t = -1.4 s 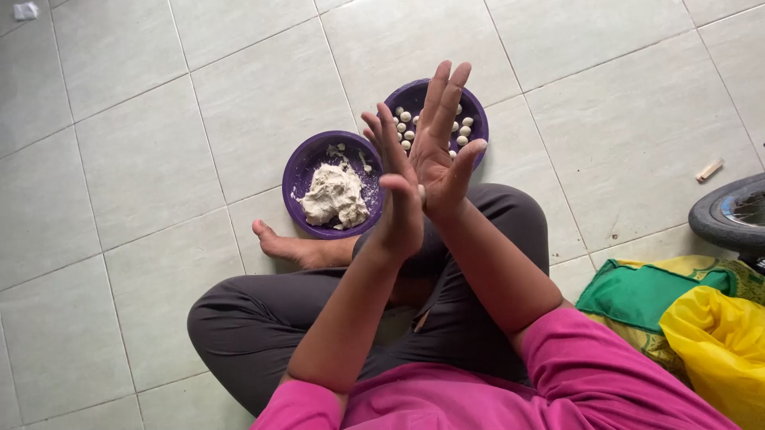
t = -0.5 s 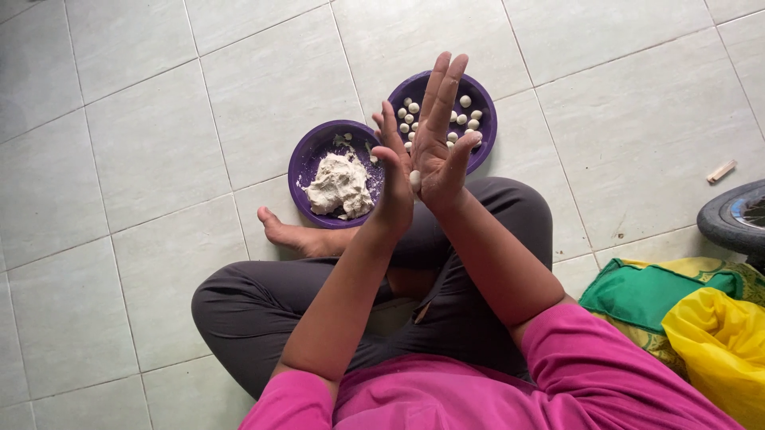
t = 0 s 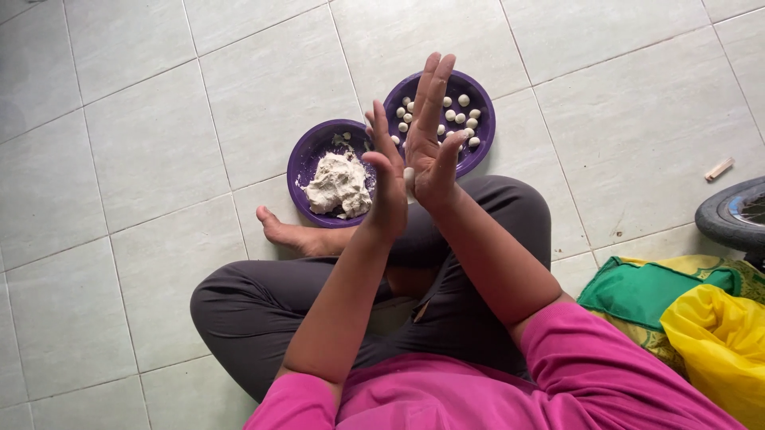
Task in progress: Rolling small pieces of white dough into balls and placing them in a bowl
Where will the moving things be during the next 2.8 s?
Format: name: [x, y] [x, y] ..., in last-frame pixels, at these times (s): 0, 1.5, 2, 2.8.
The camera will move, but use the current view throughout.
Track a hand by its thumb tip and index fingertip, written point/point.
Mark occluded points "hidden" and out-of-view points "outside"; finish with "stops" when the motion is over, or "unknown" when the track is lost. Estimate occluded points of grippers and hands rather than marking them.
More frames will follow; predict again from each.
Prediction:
left hand: [364, 160]/[377, 105] [372, 174]/[412, 123] [346, 164]/[377, 108] [370, 187]/[383, 115]
right hand: [459, 140]/[439, 63] [485, 126]/[462, 50] [467, 150]/[445, 68] [472, 126]/[447, 52]

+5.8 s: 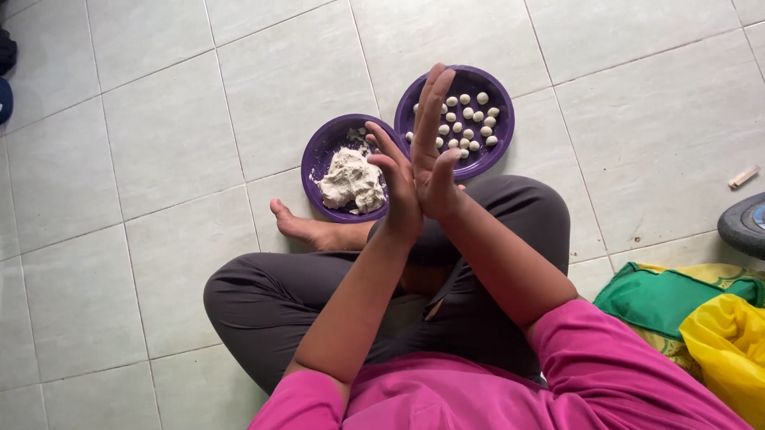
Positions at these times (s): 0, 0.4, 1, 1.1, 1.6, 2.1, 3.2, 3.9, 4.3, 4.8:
small white dough ball: hidden hidden hidden hidden hidden hidden hidden [417, 187] [404, 183] [400, 196]
left hand: [367, 161]/[372, 118] [353, 157]/[369, 119] [353, 151]/[373, 116] [355, 163]/[379, 127] [338, 136]/[385, 101] [354, 156]/[381, 123] [337, 139]/[376, 107] [365, 162]/[401, 128] [344, 151]/[388, 119] [371, 160]/[395, 141]
right hand: [451, 150]/[439, 73] [438, 159]/[422, 78] [428, 155]/[422, 86] [434, 157]/[426, 82] [409, 178]/[407, 100] [417, 153]/[414, 86] [403, 179]/[395, 99] [446, 140]/[449, 60] [424, 156]/[429, 67] [408, 153]/[404, 78]

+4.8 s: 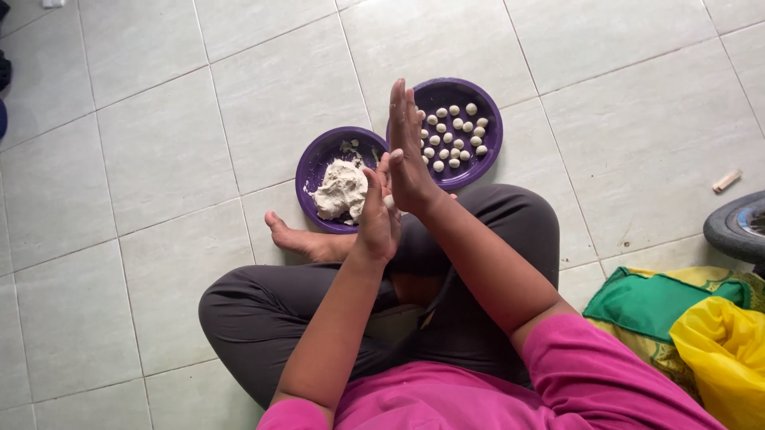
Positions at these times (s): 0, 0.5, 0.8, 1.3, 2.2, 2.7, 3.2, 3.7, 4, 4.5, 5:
small white dough ball: [390, 202] [379, 198] [358, 205] [395, 173] [467, 110] hidden hidden hidden hidden hidden hidden
left hand: [361, 167]/[385, 149] [359, 182]/[388, 182] [348, 183]/[361, 191] [357, 141]/[379, 130] [424, 125]/[446, 126] [416, 89]/[439, 92] [416, 92]/[435, 94] [418, 89]/[437, 89] [419, 91]/[437, 91] [393, 112]/[404, 105] [334, 197]/[325, 176]
right hand: [395, 159]/[390, 87] [364, 142]/[367, 101] [344, 167]/[349, 152] [383, 124]/[381, 122] [457, 87]/[460, 99] [455, 76]/[454, 83] [437, 88]/[442, 82] [438, 90]/[440, 83] [437, 93]/[441, 86] [445, 98]/[451, 81] [353, 186]/[357, 180]

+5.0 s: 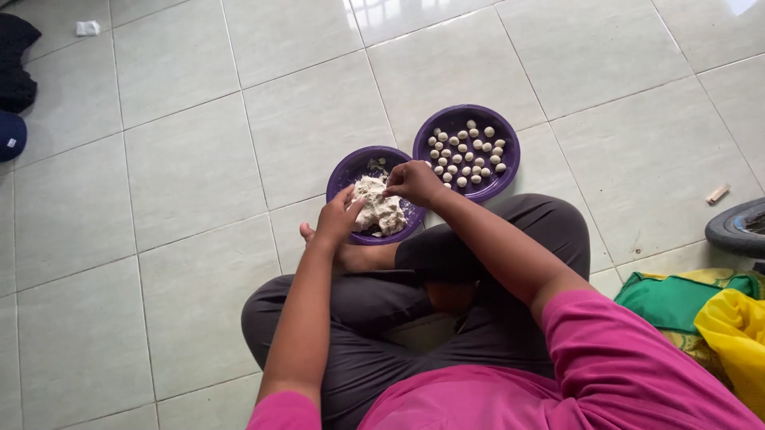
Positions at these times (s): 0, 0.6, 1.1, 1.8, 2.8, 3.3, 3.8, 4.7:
left hand: [367, 205]/[355, 187] [372, 216]/[360, 194] [371, 227]/[351, 198] [365, 223]/[350, 201] [354, 215]/[352, 205] [355, 220]/[345, 203] [357, 223]/[347, 203] [372, 223]/[363, 193]
right hand: [384, 194]/[387, 189] [382, 211]/[380, 207] [381, 202]/[371, 192] [371, 202]/[372, 191] [379, 204]/[376, 190] [378, 208]/[383, 191] [383, 218]/[390, 202] [385, 222]/[388, 206]

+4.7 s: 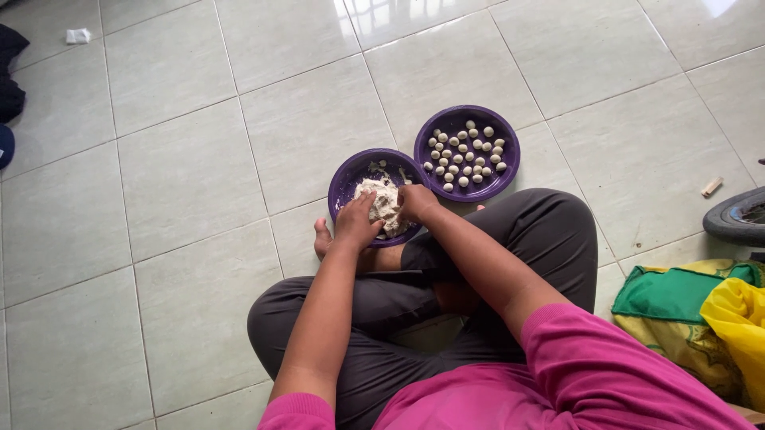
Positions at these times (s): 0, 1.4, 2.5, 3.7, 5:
large lump of white dough: [381, 204] [380, 203] [381, 205] [380, 206] [396, 208]
small white dough piece: hidden hidden hidden [402, 183] [378, 189]
left hand: [383, 223]/[374, 192] [394, 226]/[384, 200] [391, 220]/[384, 200] [386, 210]/[380, 196] [378, 193]/[371, 186]
right hand: [395, 221]/[399, 206] [400, 208]/[398, 206] [401, 211]/[403, 208] [404, 187]/[405, 178] [379, 192]/[382, 184]

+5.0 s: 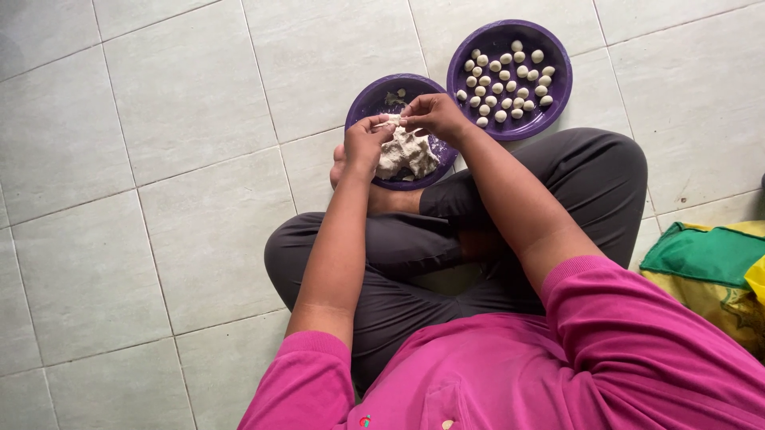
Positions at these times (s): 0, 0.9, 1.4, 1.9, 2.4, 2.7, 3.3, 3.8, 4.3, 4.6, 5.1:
small white dough piece: [396, 121] [391, 124] [389, 127] [410, 117] [434, 113] [417, 125] [388, 145] [387, 144] hidden hidden hidden
left hand: [395, 126]/[388, 117] [392, 125]/[386, 115] [391, 132]/[381, 122] [417, 117]/[406, 102] [434, 120]/[422, 98] [386, 108]/[383, 102] [359, 107]/[403, 101] [369, 113]/[395, 99] [365, 124]/[394, 110] [358, 124]/[393, 102] [363, 130]/[401, 111]
right hand: [398, 124]/[401, 114] [392, 133]/[394, 124] [391, 140]/[399, 130] [415, 133]/[417, 126] [434, 122]/[438, 114] [426, 116]/[425, 109] [398, 148]/[397, 146] [423, 133]/[421, 97] [402, 223]/[399, 152] [408, 199]/[415, 131] [399, 204]/[400, 133]

